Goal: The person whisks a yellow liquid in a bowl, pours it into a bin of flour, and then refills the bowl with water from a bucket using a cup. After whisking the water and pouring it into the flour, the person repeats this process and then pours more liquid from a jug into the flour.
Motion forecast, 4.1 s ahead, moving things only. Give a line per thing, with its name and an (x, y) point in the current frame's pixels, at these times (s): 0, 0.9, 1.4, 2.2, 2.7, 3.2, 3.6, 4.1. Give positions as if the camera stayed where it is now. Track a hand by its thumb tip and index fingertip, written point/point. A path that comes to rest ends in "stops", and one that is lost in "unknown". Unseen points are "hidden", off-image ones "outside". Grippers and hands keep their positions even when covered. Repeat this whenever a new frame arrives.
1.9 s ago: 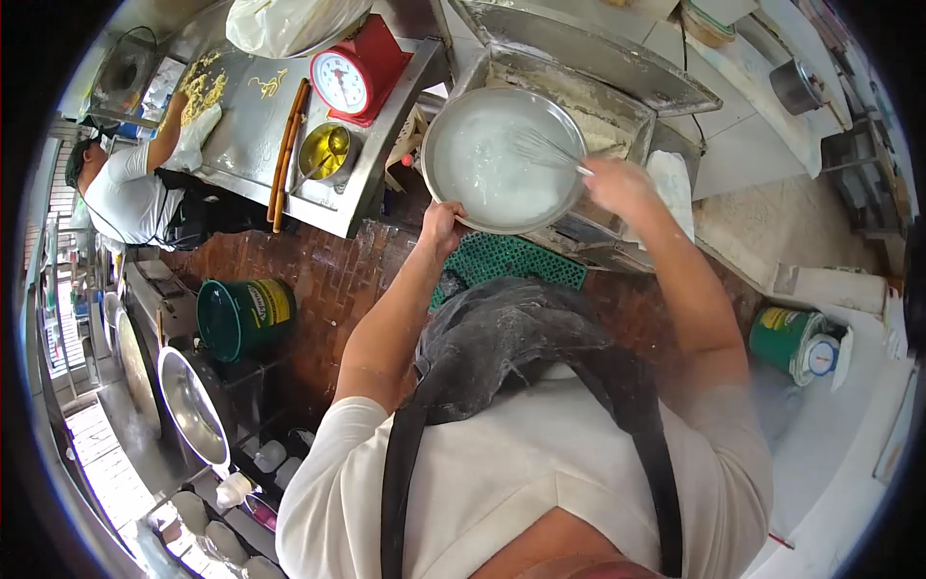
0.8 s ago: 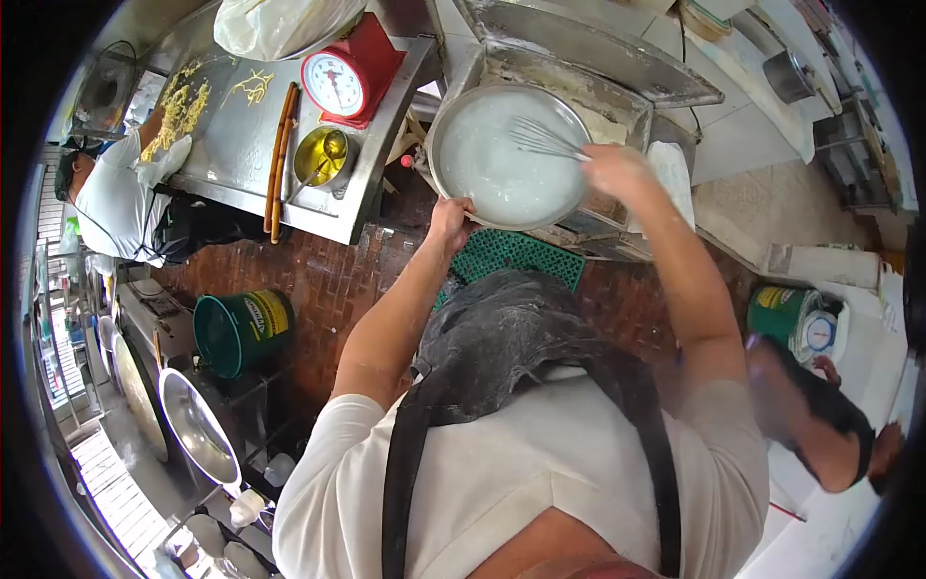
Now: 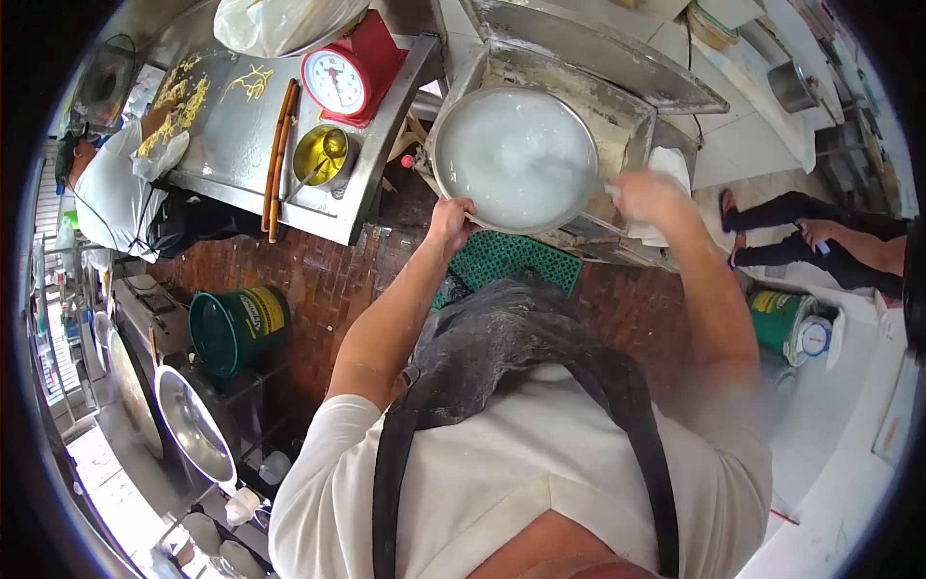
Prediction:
steel mixing bowl: (515, 161) (516, 159) (516, 158) (509, 147) (502, 139) (516, 110) (575, 114) (619, 118)
wire whisk: (576, 178) (525, 178) (570, 146) (611, 170) (627, 177) (639, 192) (631, 182) (609, 185)
left hand: (474, 205)/(469, 179) (476, 203)/(473, 179) (475, 201)/(471, 178) (478, 194)/(464, 170) (480, 182)/(456, 153) (480, 141)/(460, 102) (519, 130)/(524, 78) (543, 140)/(578, 93)
right hand: (614, 186)/(611, 179) (582, 204)/(578, 201) (605, 170)/(602, 167) (640, 215)/(641, 196) (654, 224)/(656, 205) (659, 240)/(662, 222) (654, 233)/(657, 212) (636, 222)/(636, 199)

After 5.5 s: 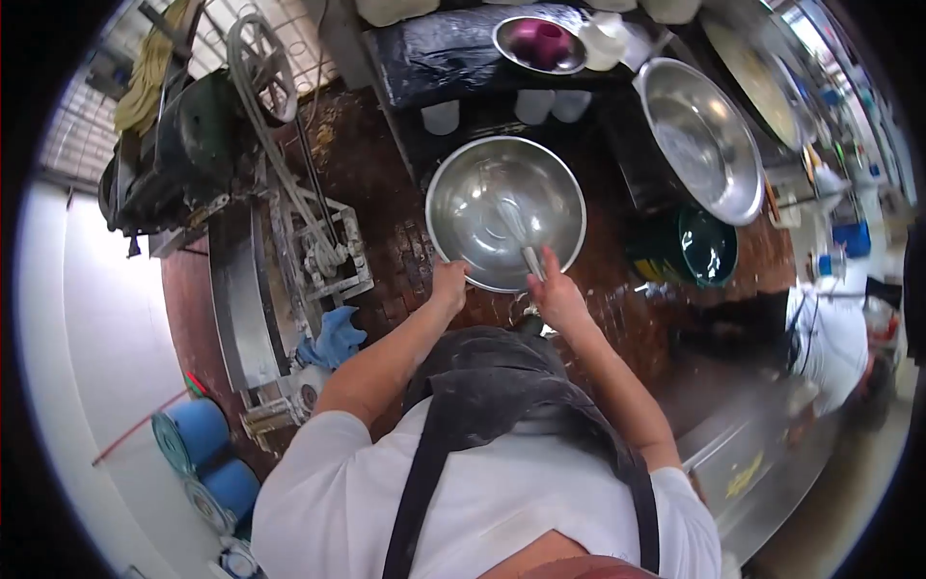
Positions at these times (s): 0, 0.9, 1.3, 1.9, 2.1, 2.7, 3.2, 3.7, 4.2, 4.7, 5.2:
steel mixing bowl: (505, 213) (475, 263) (548, 257) (611, 279) (621, 277) (636, 268) (643, 247) (631, 249) (626, 252) (631, 260) (636, 252)
wire whisk: (522, 242) (522, 289) (575, 280) (629, 297) (638, 291) (652, 283) (657, 262) (642, 263) (641, 270) (646, 278) (651, 268)
pink plastic cup: (548, 42) (560, 35) (641, 190) (706, 250) (704, 260) (700, 234) (705, 234) (701, 251) (714, 254) (689, 249) (709, 230)
left hand: (468, 266)/(458, 244) (503, 316)/(500, 317) (559, 308)/(551, 304) (616, 322)/(604, 316) (628, 314)/(622, 311) (641, 305)/(631, 299) (642, 283)/(631, 275) (631, 288)/(618, 279) (629, 292)/(619, 286) (632, 297)/(621, 292) (638, 291)/(624, 283)
right hand: (532, 272)/(545, 246) (550, 45)/(559, 42) (634, 191)/(639, 193) (697, 245)/(704, 238) (692, 251)/(693, 247) (695, 246)/(696, 243) (702, 247)/(700, 237) (672, 254)/(674, 250) (700, 253)/(703, 245) (681, 253)/(681, 250) (708, 241)/(709, 233)

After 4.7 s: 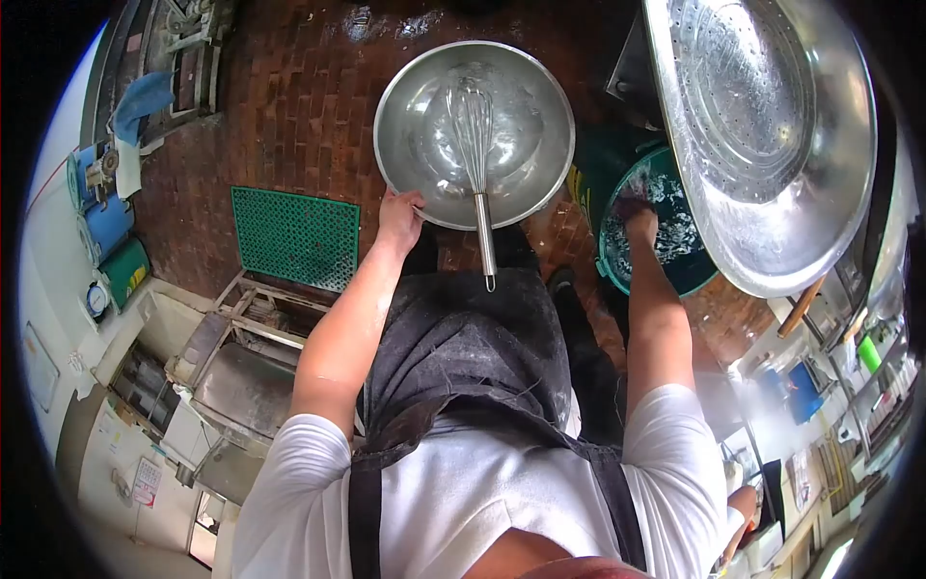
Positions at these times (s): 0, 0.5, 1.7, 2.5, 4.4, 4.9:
steel mixing bowl: (475, 135) (483, 127) (473, 114) (455, 131) (95, 143) (103, 330)
wire whisk: (479, 184) (492, 174) (478, 165) (466, 181) (112, 152) (87, 357)
pink plastic cup: (631, 211) (646, 205) (645, 257) (652, 207) hidden hidden
left hand: (418, 193)/(408, 172) (425, 192)/(418, 161) (417, 180)/(406, 164) (401, 201)/(394, 189) (112, 208)/(109, 211) (128, 353)/(136, 349)
right hand: (624, 205)/(628, 202) (638, 231)/(655, 222) (630, 230)/(649, 216) (644, 228)/(651, 224) unknown

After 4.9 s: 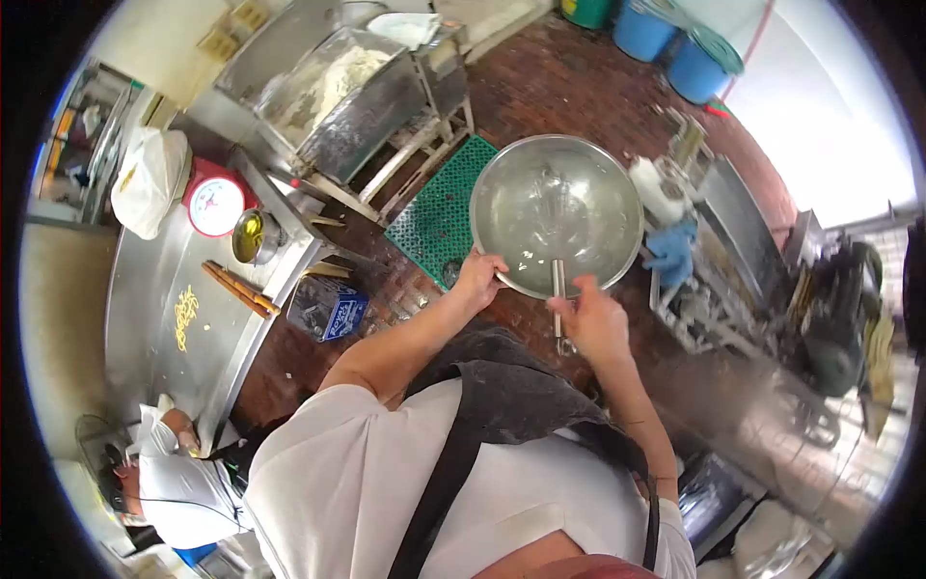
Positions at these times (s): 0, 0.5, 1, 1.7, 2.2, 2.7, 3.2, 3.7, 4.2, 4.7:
steel mixing bowl: (557, 217) (330, 98) (268, 74) (256, 37) (315, 245) (624, 469) (685, 505) (692, 513) (677, 554) (677, 554)
wire whisk: (557, 258) (363, 104) (300, 83) (299, 66) (342, 219) (602, 432) (653, 501) (663, 530) (661, 550) (661, 550)
left hand: (504, 263)/(500, 234) (329, 154)/(321, 147) (273, 109)/(257, 122) (268, 83)/(246, 72) (372, 262)/(355, 294) (634, 425)/(636, 431) (684, 476)/(686, 478) (697, 497)/(699, 494) outside outside
right hand: (555, 299)/(582, 276) (394, 117)/(384, 95) (333, 70)/(322, 67) (317, 62)/(307, 57) (379, 185)/(348, 193) (599, 441)/(589, 458) (602, 529)/(603, 532) (600, 576)/(600, 576) outside outside

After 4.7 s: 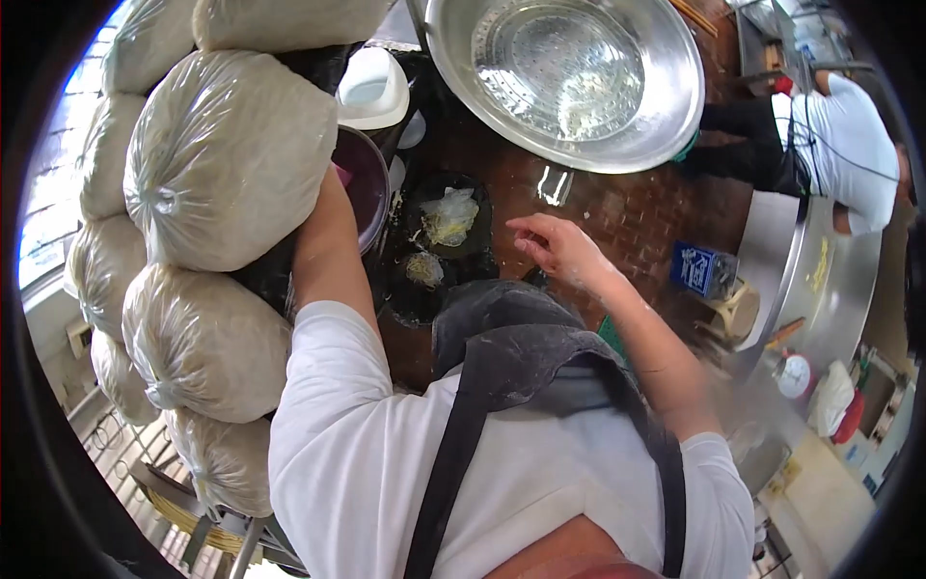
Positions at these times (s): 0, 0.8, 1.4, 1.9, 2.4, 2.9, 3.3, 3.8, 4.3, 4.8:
white plastic jug: (372, 88) (578, 298) (675, 462) (718, 473) (738, 475) (741, 471) (744, 448) (766, 420) (764, 420) (743, 457)
left hand: (350, 57)/(349, 51) (616, 306)/(623, 300) (709, 480)/(711, 476) (742, 492)/(744, 490) (757, 491)/(759, 489) (741, 495)/(752, 487) (738, 476)/(748, 467) (745, 460)/(747, 455) (747, 465)/(752, 461) (752, 478)/(758, 471)
right hand: (520, 242)/(513, 223) (639, 365)/(643, 349) (657, 479)/(662, 473) (681, 490)/(682, 485) (699, 498)/(699, 493) (701, 507)/(703, 502) (703, 508)/(704, 503) (753, 519)/(756, 517) (756, 470)/(757, 465) (756, 454)/(754, 453)

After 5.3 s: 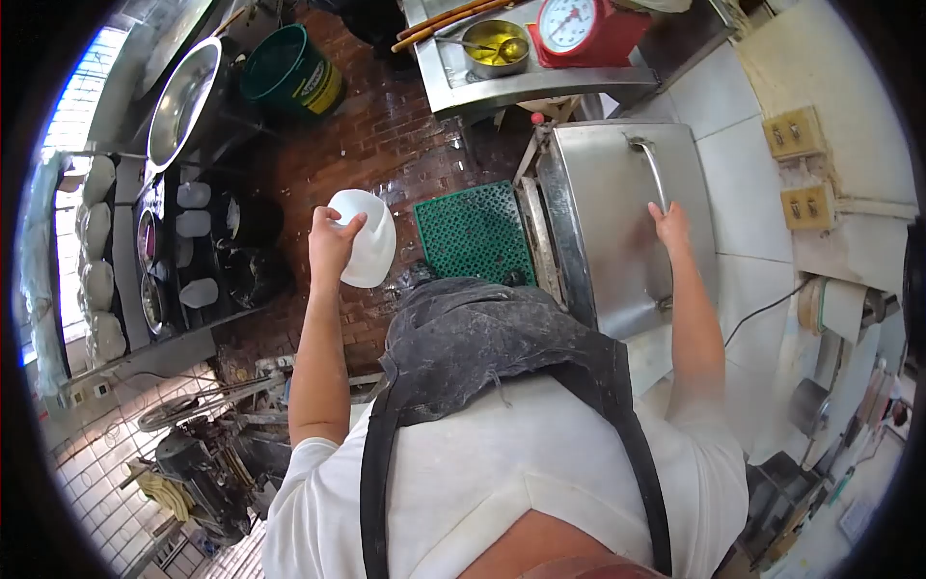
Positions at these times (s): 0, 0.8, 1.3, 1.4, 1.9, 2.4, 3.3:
white plastic jug: (362, 237) (206, 277) (169, 227) (158, 225) (134, 198) (141, 194) hidden
hinged steel bin lid: (637, 224) (588, 210) stops
left hand: (363, 212)/(336, 216) (208, 282)/(201, 275) (157, 232)/(145, 225) (154, 232)/(139, 233) (135, 210)/(129, 210) (134, 200)/(137, 202) (297, 222)/(314, 205)
right hand: (649, 203)/(667, 205) (360, 140)/(362, 125) (185, 214)/(186, 208) (175, 211)/(175, 205) (164, 190)/(167, 183) (195, 186)/(202, 179) (300, 279)/(315, 271)

